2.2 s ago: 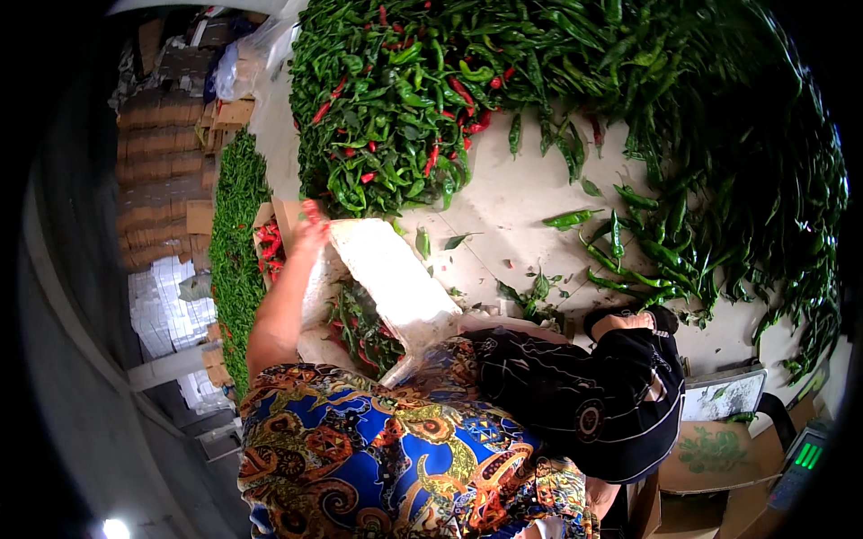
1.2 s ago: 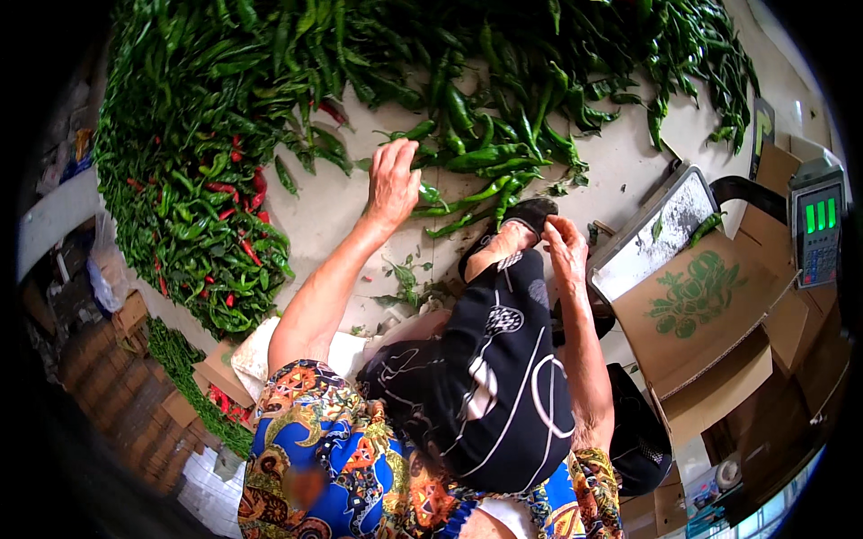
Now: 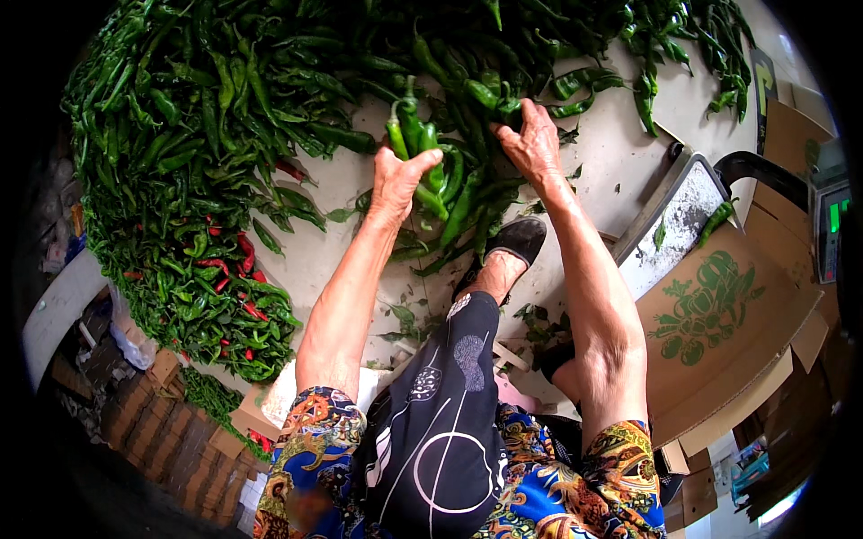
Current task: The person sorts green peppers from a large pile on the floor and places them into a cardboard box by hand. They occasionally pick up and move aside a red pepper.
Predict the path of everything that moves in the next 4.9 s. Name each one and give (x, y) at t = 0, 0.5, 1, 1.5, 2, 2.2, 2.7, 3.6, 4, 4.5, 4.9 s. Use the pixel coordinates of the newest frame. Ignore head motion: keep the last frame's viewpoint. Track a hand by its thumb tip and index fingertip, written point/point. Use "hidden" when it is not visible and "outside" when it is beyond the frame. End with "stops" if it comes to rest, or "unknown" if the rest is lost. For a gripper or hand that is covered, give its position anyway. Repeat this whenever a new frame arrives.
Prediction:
bunch of green peppers: (429, 141) (460, 128) (533, 118) (771, 404) hidden hidden hidden hidden hidden hidden hidden
bunch of green peppers: hidden hidden (513, 237) (513, 237) (513, 237) (513, 237) (471, 171) (454, 149) (728, 252) hidden hidden
left hand: (437, 154)/(423, 134) (463, 147)/(447, 114) (526, 213)/(530, 153) (742, 442)/(786, 386) (518, 151)/(531, 114) (424, 198)/(406, 141) (462, 216)/(425, 156) (448, 206)/(421, 139) (515, 232)/(504, 126) (660, 217)/(686, 173) (367, 212)/(355, 170)
right hand: (491, 126)/(518, 107) (476, 138)/(482, 116) (556, 194)/(572, 140) (747, 418)/(766, 385) (570, 397)/(579, 384) (530, 261)/(541, 237) (507, 183)/(510, 140) (462, 155)/(457, 141) (599, 209)/(605, 159) (707, 313)/(736, 308) (482, 238)/(483, 224)

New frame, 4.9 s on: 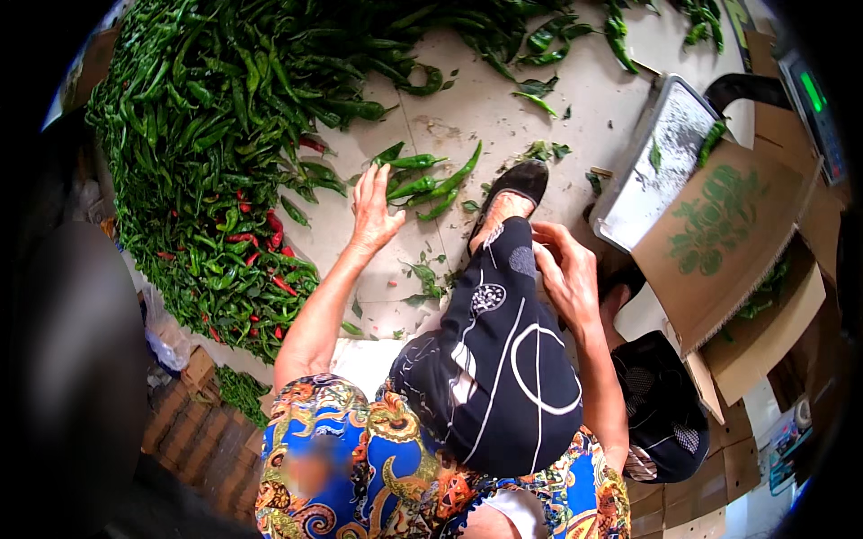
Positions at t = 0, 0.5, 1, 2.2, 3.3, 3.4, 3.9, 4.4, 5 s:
red pepper: (311, 143) (311, 143) (311, 143) (311, 143) (319, 135) (319, 134) (469, 102) stops
small bunch of green peppers: (423, 182) (446, 185) (546, 110) hidden hidden hidden hidden hidden hidden
left hand: (398, 209)/(383, 162) (427, 214)/(428, 158) (556, 172)/(521, 84) (541, 160)/(549, 152) (350, 129)/(328, 143) (375, 121)/(355, 131) (308, 67)/(265, 64) (327, 60)/(289, 53) (419, 108)/(410, 77)
right hand: (532, 246)/(533, 229) (456, 188)/(456, 198) (528, 153)/(554, 109) (585, 293)/(587, 274) (542, 227)/(544, 217) (541, 222)/(544, 214) (552, 217)/(554, 210) (570, 190)/(580, 178) (564, 141)/(583, 136)

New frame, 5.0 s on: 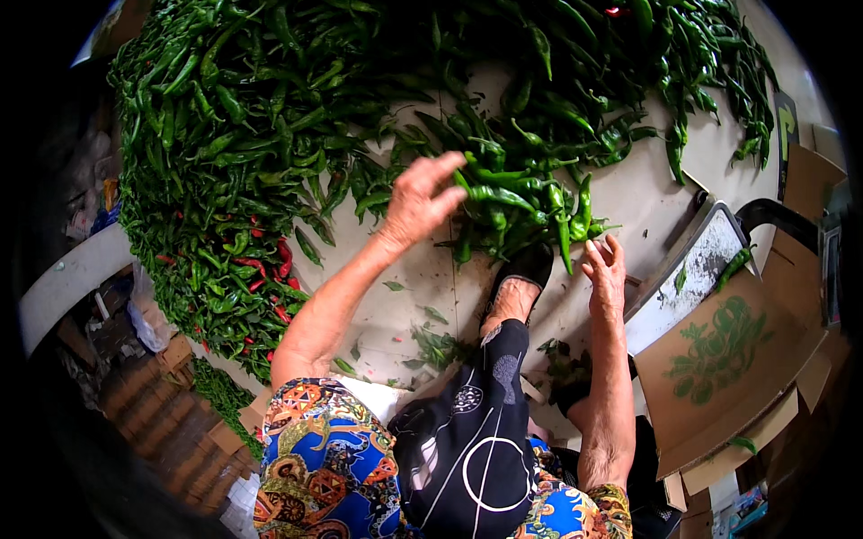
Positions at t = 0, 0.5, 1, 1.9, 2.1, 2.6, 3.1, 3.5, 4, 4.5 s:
bunch of green peppers: (519, 195) (546, 198) (546, 198) (557, 193) (561, 189) (566, 204) (614, 181) hidden (741, 426) hidden
left hand: (457, 189)/(454, 151) (551, 255)/(571, 213) (426, 163)/(450, 131) (523, 203)/(503, 129) (543, 204)/(533, 128) (562, 219)/(564, 154) (572, 258)/(625, 162) unknown
right hand: (590, 244)/(605, 235) (591, 244)/(604, 239) (593, 237)/(590, 232) (594, 191)/(581, 187) (590, 186)/(576, 175) (576, 180)/(566, 174) (618, 213)/(616, 169) unknown

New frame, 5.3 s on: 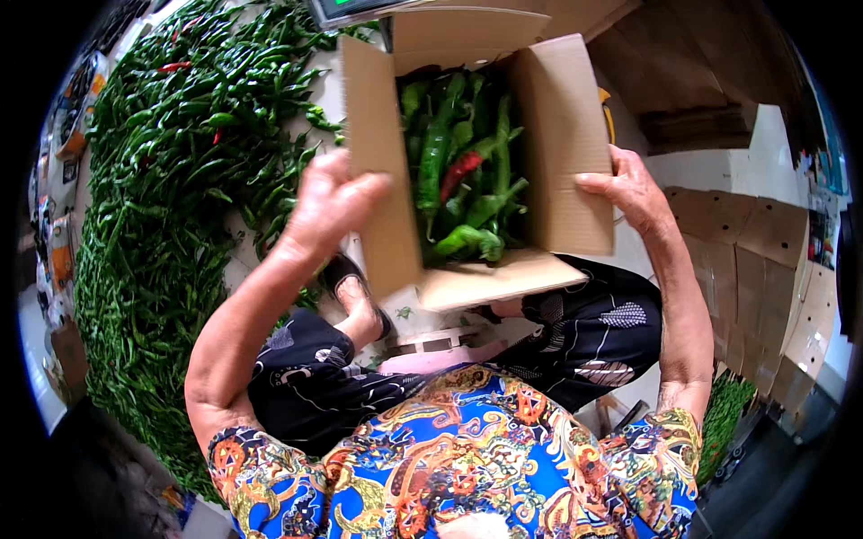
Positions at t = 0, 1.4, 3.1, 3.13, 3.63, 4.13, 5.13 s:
red pepper: (460, 172) (581, 131) (577, 160) (576, 160) (573, 164) (564, 164) (577, 132)
green pepper: (469, 243) (469, 243) (468, 221) (476, 216) (488, 250) (480, 244) hidden
left hand: (387, 180)/(389, 168) (571, 108)/(569, 59) (448, 210)/(453, 195) (449, 204)/(452, 187) (456, 260)/(442, 245) (480, 219)/(483, 207) (495, 132)/(496, 103)
right hand: (579, 182)/(572, 161) (557, 136)/(549, 101) (553, 170)/(557, 158) (554, 170)/(557, 158) (554, 175)/(562, 165) (548, 174)/(549, 156) (555, 114)/(535, 112)

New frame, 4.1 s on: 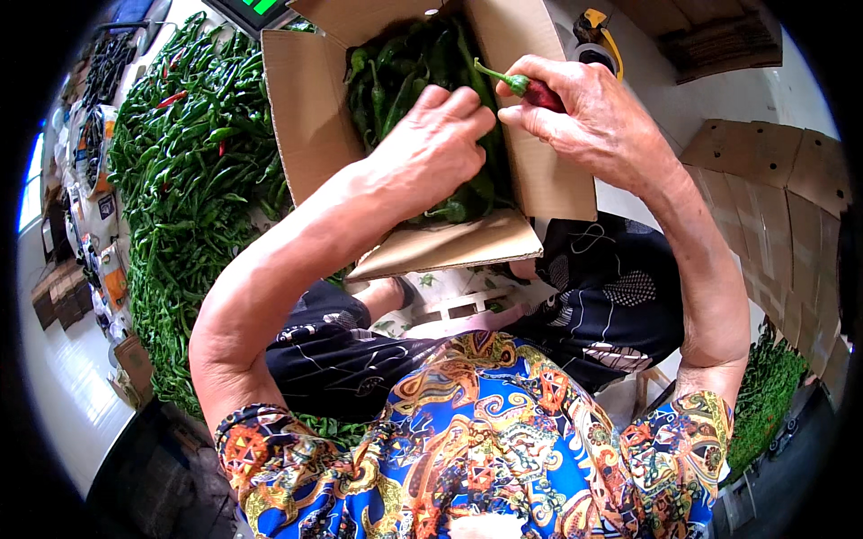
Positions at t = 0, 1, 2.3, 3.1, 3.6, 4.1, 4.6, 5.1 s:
red pepper: (542, 94) (536, 52) (262, 404) hidden hidden hidden hidden hidden
left hand: (459, 175)/(463, 161) (445, 77)/(444, 46) (266, 415)/(262, 395) (385, 417)/(385, 408) (420, 374)/(420, 370) (385, 372)/(382, 376) (397, 398)/(402, 400) (391, 518)/(395, 521)
right hand: (510, 109)/(514, 88) (489, 37)/(481, 43) (377, 224)/(350, 217) (387, 263)/(363, 259) (457, 266)/(458, 250) (468, 264)/(471, 250) stops

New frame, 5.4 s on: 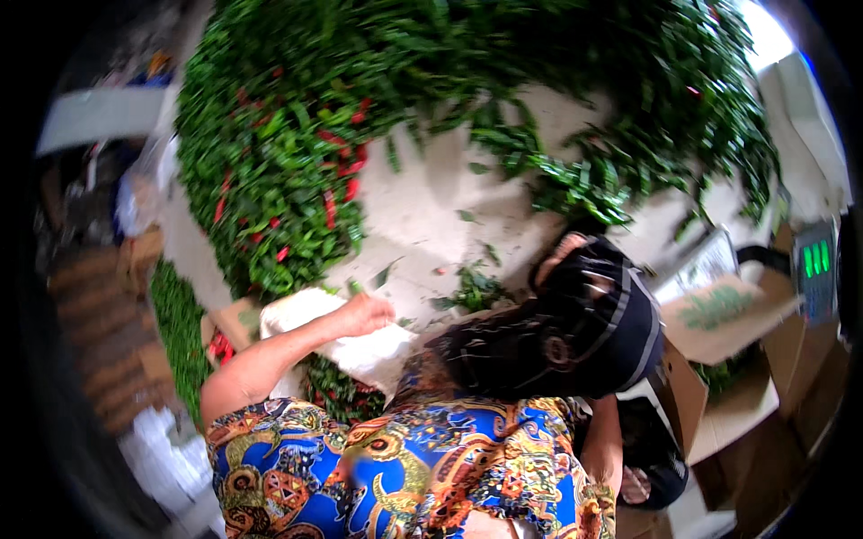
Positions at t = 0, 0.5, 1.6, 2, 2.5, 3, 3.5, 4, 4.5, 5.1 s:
bunch of green peppers: hidden (633, 165) (637, 173) (635, 195) (614, 160) (622, 173) (625, 173) (631, 172) (634, 169) (686, 158)
left hand: (383, 323)/(388, 317) (564, 173)/(574, 164) (658, 150)/(675, 135) (657, 191)/(661, 177) (703, 222)/(701, 210) (618, 127)/(614, 105) (627, 152)/(625, 141) (650, 158)/(628, 132) (662, 175)/(652, 155) (723, 200)/(718, 150)
right hand: (581, 336)/(582, 329) (597, 289)/(601, 283) (635, 249)/(662, 237) (642, 243)/(651, 241) (614, 258)/(628, 251) (640, 235)/(668, 235) (643, 223)/(655, 220) (654, 184)/(650, 196) (644, 185)/(647, 181) (699, 211)/(727, 205)

